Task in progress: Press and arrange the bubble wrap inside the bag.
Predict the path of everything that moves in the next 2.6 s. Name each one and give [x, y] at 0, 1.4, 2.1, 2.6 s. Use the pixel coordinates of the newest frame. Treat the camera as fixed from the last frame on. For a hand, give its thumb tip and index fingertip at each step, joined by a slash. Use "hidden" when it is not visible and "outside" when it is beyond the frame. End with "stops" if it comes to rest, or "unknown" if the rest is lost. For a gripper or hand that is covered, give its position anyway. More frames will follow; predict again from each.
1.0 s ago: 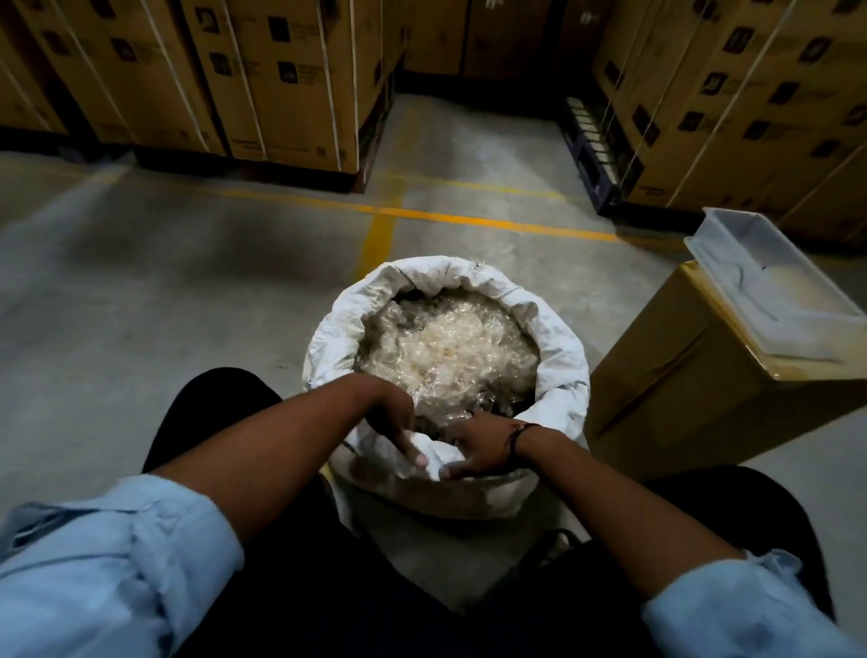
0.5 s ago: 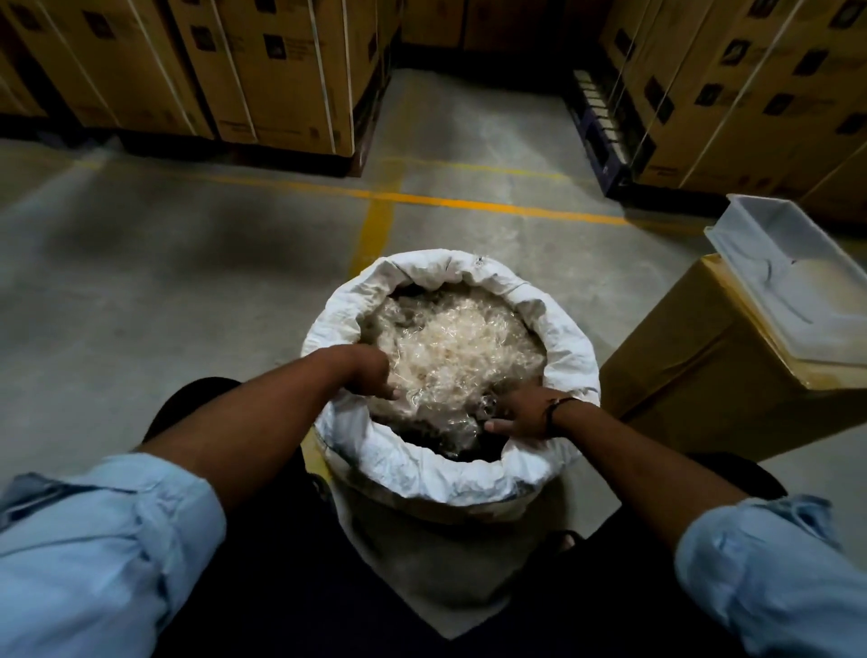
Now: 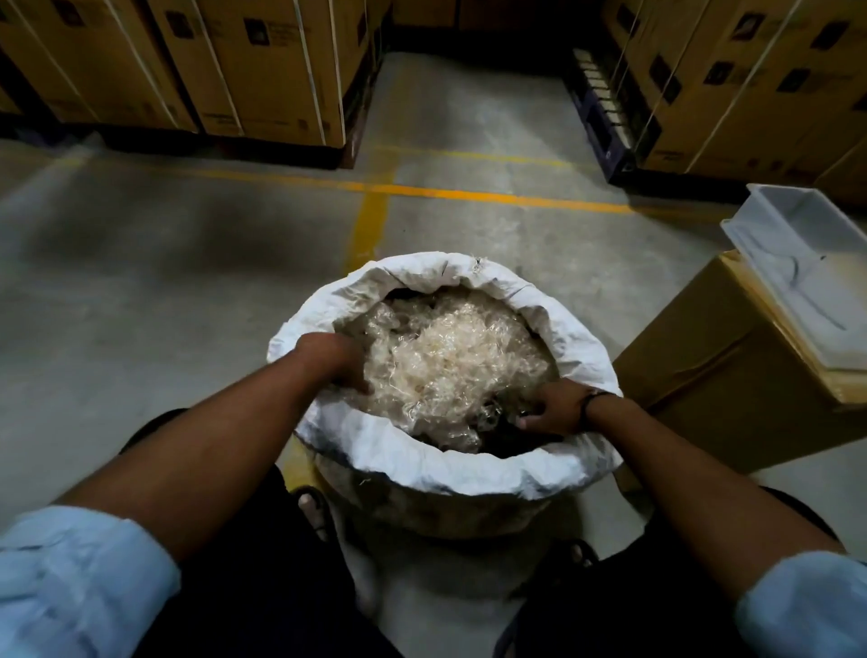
left hand: [369, 393]/[345, 380] [408, 449]/[395, 453] [447, 389]/[446, 341] [453, 343]/[444, 308]
right hand: [520, 421]/[533, 413] [463, 459]/[497, 473] [479, 408]/[484, 370] [462, 345]/[486, 304]

